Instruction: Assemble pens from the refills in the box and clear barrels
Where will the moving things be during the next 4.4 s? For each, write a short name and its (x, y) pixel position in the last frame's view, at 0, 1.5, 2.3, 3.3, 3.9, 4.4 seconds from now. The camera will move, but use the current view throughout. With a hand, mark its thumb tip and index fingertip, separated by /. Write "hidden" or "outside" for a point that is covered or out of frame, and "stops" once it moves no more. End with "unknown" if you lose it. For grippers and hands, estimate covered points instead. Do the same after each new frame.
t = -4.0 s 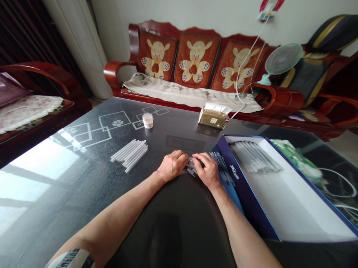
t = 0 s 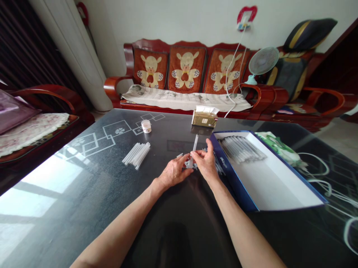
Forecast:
translucent pen barrel: (194, 149) (175, 155) stops
left hand: (192, 169)/(192, 155) (189, 157)/(188, 154) stops
right hand: (191, 152)/(206, 139) (194, 154)/(193, 156) stops

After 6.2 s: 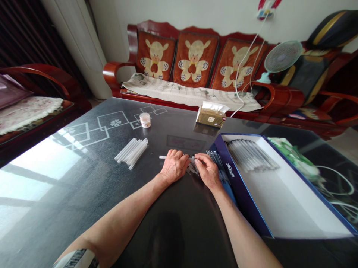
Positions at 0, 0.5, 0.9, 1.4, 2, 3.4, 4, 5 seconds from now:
translucent pen barrel: (175, 157) (172, 158) (174, 158) (170, 156) (169, 155) (196, 152) (188, 153) (192, 157)
left hand: (190, 160)/(189, 158) (188, 158)/(186, 157) (189, 160)/(188, 158) (191, 161)/(190, 158) (187, 161)/(190, 156) (185, 160)/(192, 156) (186, 157)/(187, 152) (194, 155)/(193, 165)
right hand: (197, 160)/(195, 159) (195, 161)/(194, 160) (198, 159)/(195, 159) (203, 158)/(200, 158) (198, 163)/(193, 160) (208, 146)/(210, 145) (196, 150)/(197, 146) (200, 149)/(197, 150)

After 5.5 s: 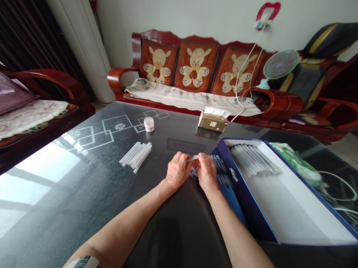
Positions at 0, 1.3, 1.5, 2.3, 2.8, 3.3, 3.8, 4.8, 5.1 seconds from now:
translucent pen barrel: (191, 159) (164, 155) (134, 148) (149, 167) stops
translucent pen barrel: hidden hidden hidden hidden hidden hidden hidden (205, 157) (193, 153)
left hand: (191, 160)/(189, 161) (169, 151)/(167, 152) (141, 143)/(141, 144) (140, 146)/(137, 144) (140, 143)/(136, 140) (179, 152)/(179, 150) (178, 152)/(179, 150) (197, 167)/(199, 157) (187, 157)/(189, 152)
right hand: (201, 153)/(199, 156) (204, 163)/(204, 162) (203, 166)/(203, 162) (200, 167)/(199, 163) (201, 166)/(200, 164) (201, 166)/(199, 164) (238, 148)/(233, 147) (205, 156)/(220, 146) (208, 154)/(208, 150)

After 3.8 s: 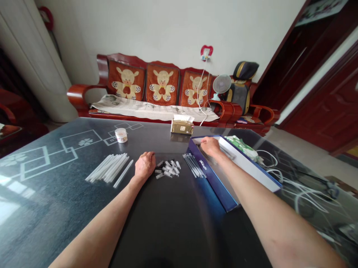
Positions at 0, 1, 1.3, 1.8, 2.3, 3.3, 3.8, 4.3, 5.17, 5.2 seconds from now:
translucent pen barrel: hidden (177, 154) (167, 153) (153, 161) stops
left hand: (154, 156)/(155, 154) (171, 163)/(172, 154) (161, 157)/(164, 154) (169, 160)/(169, 157) (167, 159)/(167, 157) (167, 160)/(167, 158) (168, 160)/(167, 158) (168, 160)/(167, 158) (168, 161)/(170, 157) (168, 161)/(170, 157)
right hand: (202, 143)/(199, 143) (176, 152)/(188, 143) (178, 150)/(179, 147) (173, 156)/(172, 158) (171, 159)/(171, 155) (172, 160)/(170, 157) (172, 159)/(170, 159) (173, 158)/(171, 161) stops

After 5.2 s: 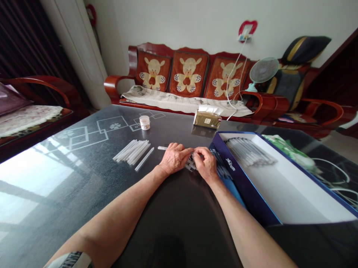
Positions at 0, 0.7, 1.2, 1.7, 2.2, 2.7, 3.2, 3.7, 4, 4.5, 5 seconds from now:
translucent pen barrel: (173, 150) (169, 148) (172, 141) (188, 141) (195, 150) (193, 149) (191, 151) (194, 152) (194, 149) (192, 152) (178, 145)
left hand: (190, 154)/(192, 150) (188, 153)/(189, 149) (184, 149)/(191, 146) (184, 142)/(182, 140) (191, 153)/(193, 150) (191, 151)/(192, 148) (193, 152)/(190, 154) (198, 149)/(195, 159) (195, 151)/(193, 153) (194, 152)/(192, 156) (181, 143)/(181, 145)
right hand: (196, 153)/(195, 154) (193, 153)/(190, 150) (208, 158)/(207, 157) (209, 151)/(207, 148) (209, 144)/(210, 142) (205, 143)/(203, 142) (202, 144)/(202, 147) (204, 143)/(202, 143) (209, 141)/(201, 141) (203, 143)/(203, 145) (200, 153)/(197, 151)

